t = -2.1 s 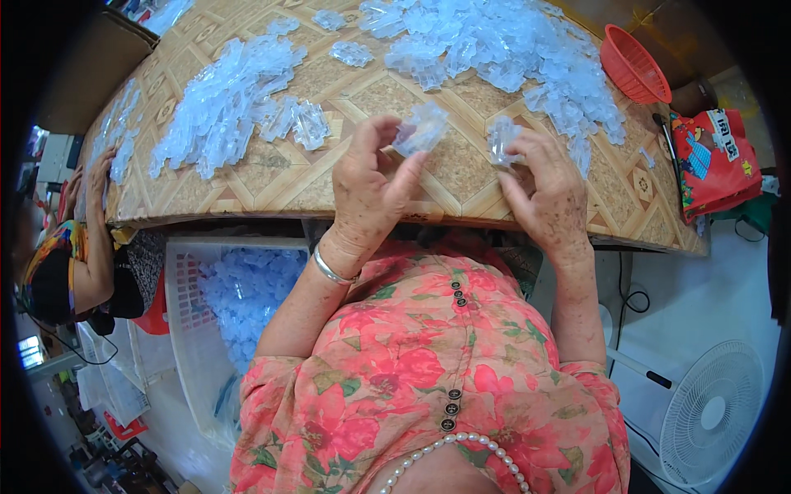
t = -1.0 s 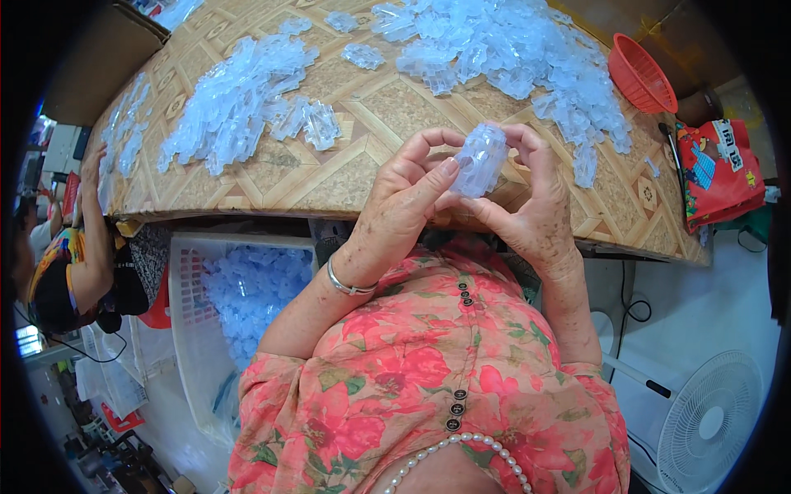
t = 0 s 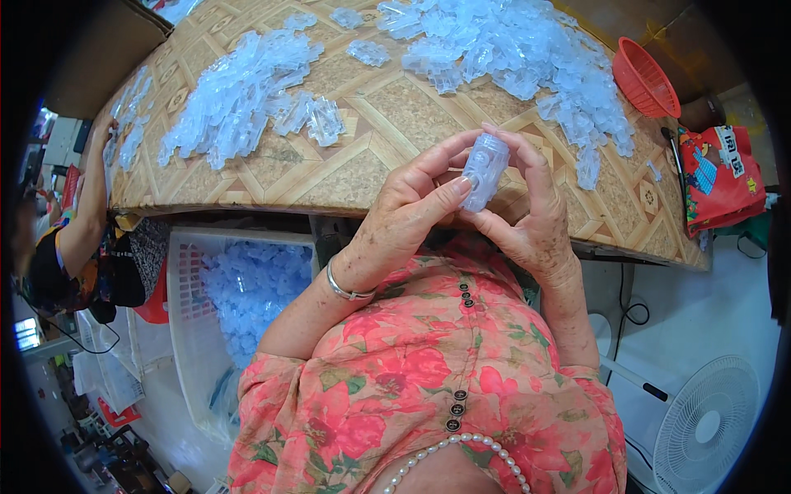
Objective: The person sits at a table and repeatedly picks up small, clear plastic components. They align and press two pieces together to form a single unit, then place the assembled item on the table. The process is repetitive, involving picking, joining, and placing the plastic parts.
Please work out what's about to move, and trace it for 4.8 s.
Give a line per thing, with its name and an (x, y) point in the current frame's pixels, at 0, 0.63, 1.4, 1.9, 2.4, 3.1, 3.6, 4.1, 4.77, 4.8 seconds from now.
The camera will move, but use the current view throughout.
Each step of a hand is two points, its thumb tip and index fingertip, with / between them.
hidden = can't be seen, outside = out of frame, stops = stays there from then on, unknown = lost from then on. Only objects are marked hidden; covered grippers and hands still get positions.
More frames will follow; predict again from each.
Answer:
clear plastic shell half with round hole: (483, 170) (484, 175) (488, 165) (500, 171) (498, 172) (503, 170) (500, 170) (489, 166) (473, 162) (473, 161)
clear plastic shell half: (487, 173) (488, 177) (490, 168) (502, 174) (501, 175) (506, 172) (503, 174) (490, 170) (473, 166) (473, 165)
left hand: (468, 180)/(476, 133) (469, 187)/(480, 137) (481, 189)/(486, 144) (480, 172)/(500, 143) (480, 177)/(495, 135) (483, 177)/(502, 138) (473, 174)/(497, 148) (479, 185)/(488, 150) (460, 173)/(469, 147) (460, 174)/(468, 147)
right hand: (470, 208)/(498, 131) (472, 205)/(501, 136) (480, 196)/(519, 126) (476, 204)/(516, 130) (473, 208)/(511, 131) (470, 205)/(517, 131) (463, 206)/(513, 137) (474, 184)/(506, 140) (509, 162)/(521, 139) (529, 154)/(539, 133)

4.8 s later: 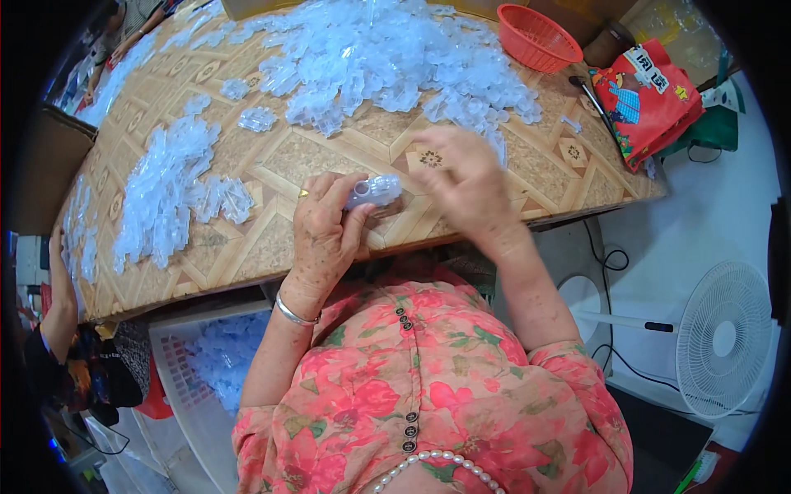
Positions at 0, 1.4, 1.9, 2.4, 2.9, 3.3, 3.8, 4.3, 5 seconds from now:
clear plastic shell half with round hole: (374, 190) (358, 177) (377, 198) (381, 197) (378, 195) (377, 196) (378, 193) (376, 198) (383, 204)
clear plastic shell half: (376, 194) (360, 181) (379, 202) (383, 200) (380, 198) (378, 200) (380, 196) (379, 202) (385, 208)
small clear plastic insert: hidden (429, 149) (424, 158) (419, 169) (417, 165) hidden hidden hidden hidden
left hand: (367, 206)/(364, 179) (361, 201)/(345, 174) (377, 221)/(363, 182) (378, 216)/(365, 188) (374, 211)/(363, 184) (374, 213)/(367, 183) (374, 210)/(366, 179) (366, 203)/(362, 182) (378, 193)/(381, 185)
right hand: (425, 164)/(429, 139) (426, 165)/(427, 144) (391, 219)/(387, 168) (408, 191)/(409, 145) (415, 182)/(413, 160) (382, 201)/(376, 180) (374, 204)/(375, 177) (382, 188)/(387, 177) (368, 186)/(380, 186)

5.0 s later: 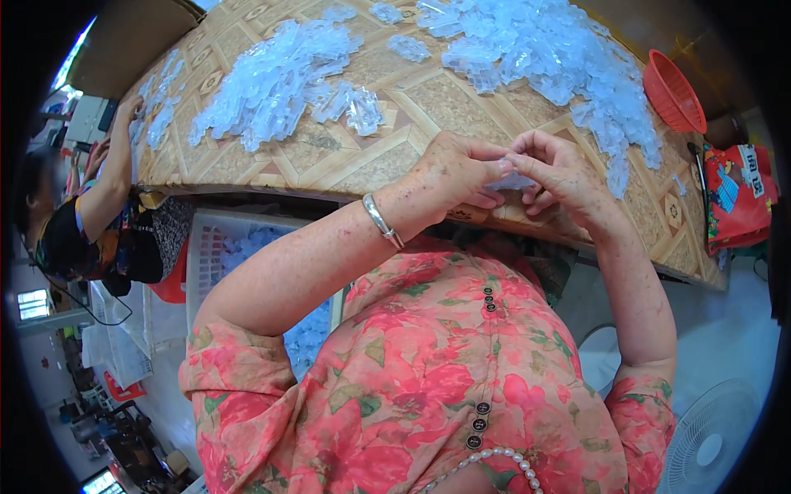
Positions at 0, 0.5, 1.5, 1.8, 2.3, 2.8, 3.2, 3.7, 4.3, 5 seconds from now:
clear plastic shell half with round hole: (510, 177) (510, 171) (509, 182) (479, 156) hidden hidden hidden hidden hidden hidden
clear plastic shell half: (510, 180) (509, 175) (511, 186) (480, 160) hidden hidden hidden hidden hidden hidden
clear plastic shell half: (386, 12) (386, 12) (386, 12) (386, 12) (386, 12) (400, 17) (385, 19) (366, 22) (373, 40) (372, 72)
left hand: (513, 164)/(511, 159) (507, 157)/(506, 151) (503, 183)/(506, 172) (471, 157)/(475, 141) (397, 43)/(379, 15) (461, 44)/(420, 12) (405, 32)/(366, 9) (411, 70)/(401, 32) (386, 87)/(397, 53) (365, 59)/(377, 48)
right hand: (507, 153)/(511, 159) (501, 149)/(504, 152) (501, 164)/(508, 170) (508, 154)/(509, 140) (507, 177)/(509, 161) (506, 185)/(510, 171) stops

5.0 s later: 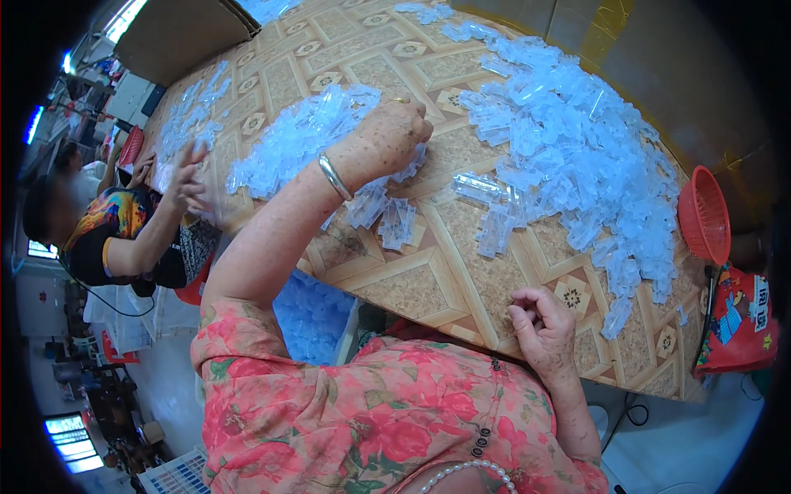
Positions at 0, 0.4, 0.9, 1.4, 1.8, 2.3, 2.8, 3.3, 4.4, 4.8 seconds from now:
clear plastic shell half: (412, 161) (415, 157) (421, 151) (472, 244) (483, 228) (440, 209) (451, 218) (519, 263) (513, 261) (511, 260)
clear plastic shell half: (494, 231) (494, 231) (494, 231) (494, 231) (494, 231) (494, 231) (520, 252) (537, 269) (562, 267) (544, 286)
left hand: (406, 146)/(421, 135) (406, 159)/(409, 154) (403, 148)/(396, 151) (456, 240)/(445, 240) (465, 221)/(475, 211) (406, 198)/(439, 180) (428, 211)/(457, 190) (506, 256)/(528, 231) (497, 250)/(517, 235) (491, 248)/(513, 234)
right hand: (512, 310)/(517, 297) (511, 307)/(517, 296) (516, 304)/(520, 294) (519, 305)/(522, 296) (520, 300)/(524, 288) (507, 259)/(523, 223) (519, 276)/(533, 217) (516, 299)/(554, 238) (595, 273)/(560, 253) (582, 277)/(550, 266)

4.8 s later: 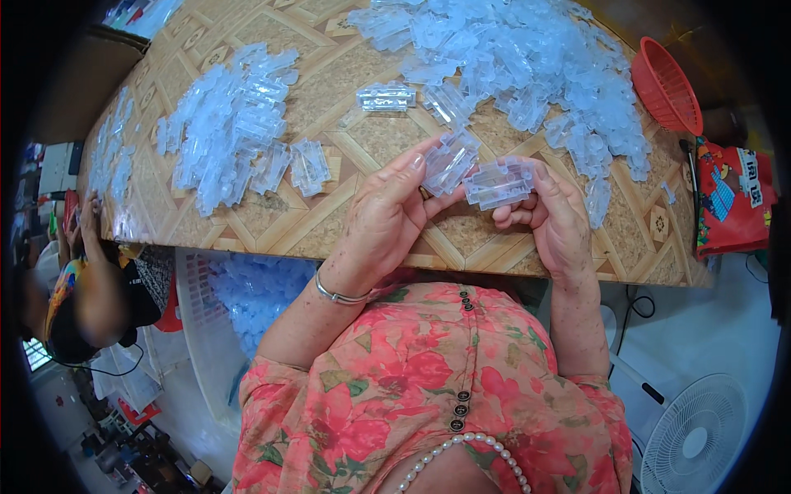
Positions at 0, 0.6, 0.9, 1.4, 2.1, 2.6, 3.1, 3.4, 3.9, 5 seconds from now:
clear plastic shell half: (499, 184) (490, 191) (485, 194) (492, 189) (499, 188) (528, 182) (518, 190) (527, 185) (496, 185) (478, 210)
clear plastic shell half with round hole: (309, 167) (309, 167) (309, 167) (309, 167) (340, 163) (349, 183) (395, 168) (449, 166) (475, 178) (428, 165)
right hand: (542, 163)/(501, 160) (528, 165)/(492, 163) (520, 169)/(487, 163) (523, 168)/(493, 160) (533, 169)/(505, 159) (527, 209)/(533, 172) (510, 220)/(531, 158) (503, 222)/(537, 150) (476, 227)/(511, 141) (461, 262)/(482, 155)

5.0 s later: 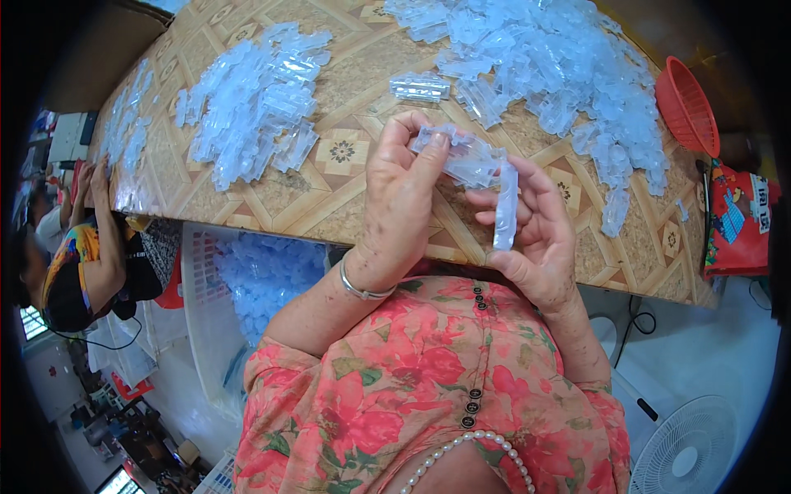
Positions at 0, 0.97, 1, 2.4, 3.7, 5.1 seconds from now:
clear plastic shell half: (506, 206) (578, 179) (578, 179) (527, 193) stops
clear plastic shell half with round hole: (460, 157) (499, 157) (502, 159) (521, 188) stops
left hand: (444, 135)/(434, 123) (469, 152)/(491, 134) (465, 149)/(492, 133) (505, 184)/(524, 141) (503, 189)/(523, 148) (510, 197)/(524, 152)
right hand: (487, 256)/(513, 153) (620, 200)/(545, 141) (622, 200)/(545, 142) (484, 229)/(546, 152) (483, 226)/(539, 152) (483, 224)/(545, 161)

